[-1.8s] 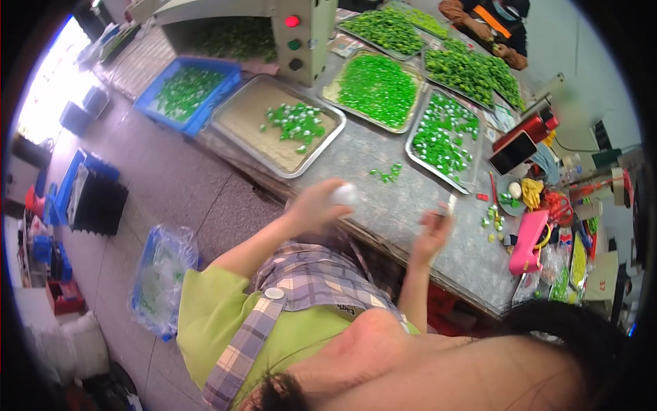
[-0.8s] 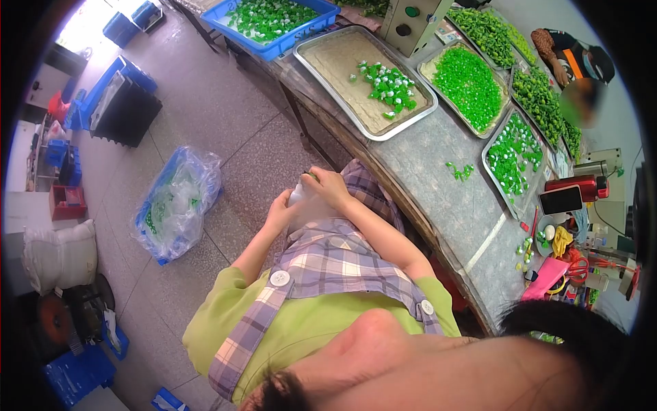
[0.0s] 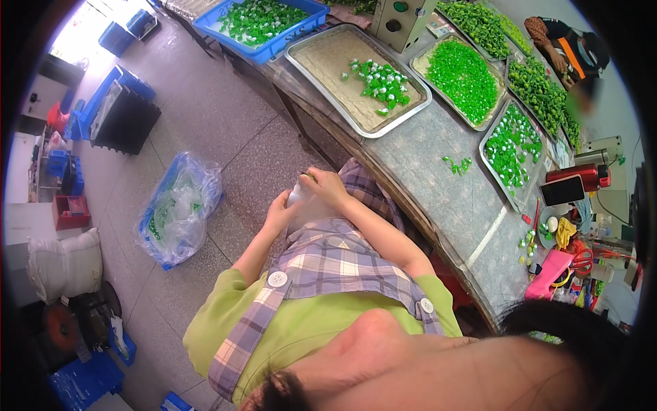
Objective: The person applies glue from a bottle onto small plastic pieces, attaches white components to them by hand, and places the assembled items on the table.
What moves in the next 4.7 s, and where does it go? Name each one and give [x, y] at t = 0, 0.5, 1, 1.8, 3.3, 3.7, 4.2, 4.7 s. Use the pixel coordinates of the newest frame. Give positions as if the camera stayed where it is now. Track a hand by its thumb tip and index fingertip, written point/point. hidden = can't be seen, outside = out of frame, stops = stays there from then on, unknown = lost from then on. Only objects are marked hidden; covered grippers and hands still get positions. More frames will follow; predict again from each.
white plastic glue bottle: [297, 193] [297, 193] [295, 192] [435, 173] [509, 235] stops
green and black lighter: [308, 176] [308, 177] [316, 167] hidden [515, 284] stops
left hand: [301, 204]/[299, 195] [301, 204]/[300, 195] [300, 202]/[298, 194] [438, 188]/[444, 170] [477, 101]/[476, 98] [490, 103]/[494, 96] [486, 98]/[486, 90] [495, 90]/[487, 82]
right hand: [302, 178]/[310, 180] [302, 179]/[311, 181] [311, 168]/[315, 167] outside [516, 256]/[529, 258] [506, 228]/[517, 229] stops

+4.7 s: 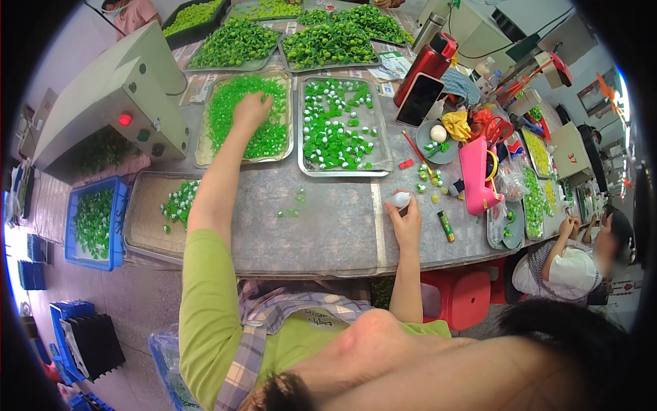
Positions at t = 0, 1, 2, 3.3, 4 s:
white plastic glue bottle: [400, 200] [398, 201] [399, 199] [382, 222] [373, 235]
handful of green plastic pieces: [257, 102] [287, 207] [281, 202] stops
left hand: [273, 98]/[263, 98] [292, 205]/[287, 180] [253, 173]/[252, 170] [311, 225]/[314, 219] [309, 226]/[312, 225]
right hand: [388, 204]/[399, 195] [388, 204]/[399, 199] [389, 203]/[399, 199] [379, 230]/[385, 217] [370, 242]/[383, 228]

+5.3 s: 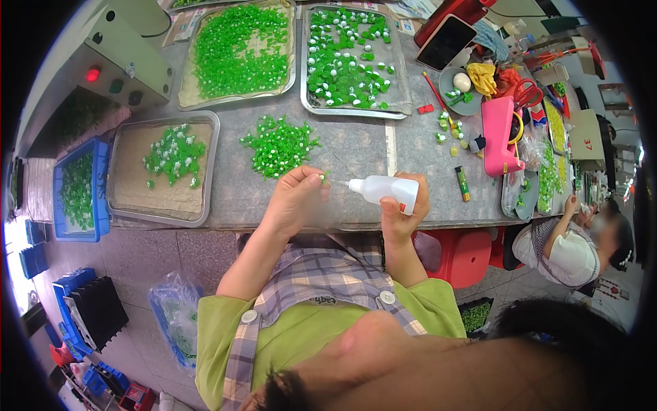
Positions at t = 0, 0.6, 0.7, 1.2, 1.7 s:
right hand: [384, 202]/[397, 183] [387, 200]/[401, 183] [387, 200]/[401, 182] [398, 201]/[406, 184] [387, 201]/[399, 186]

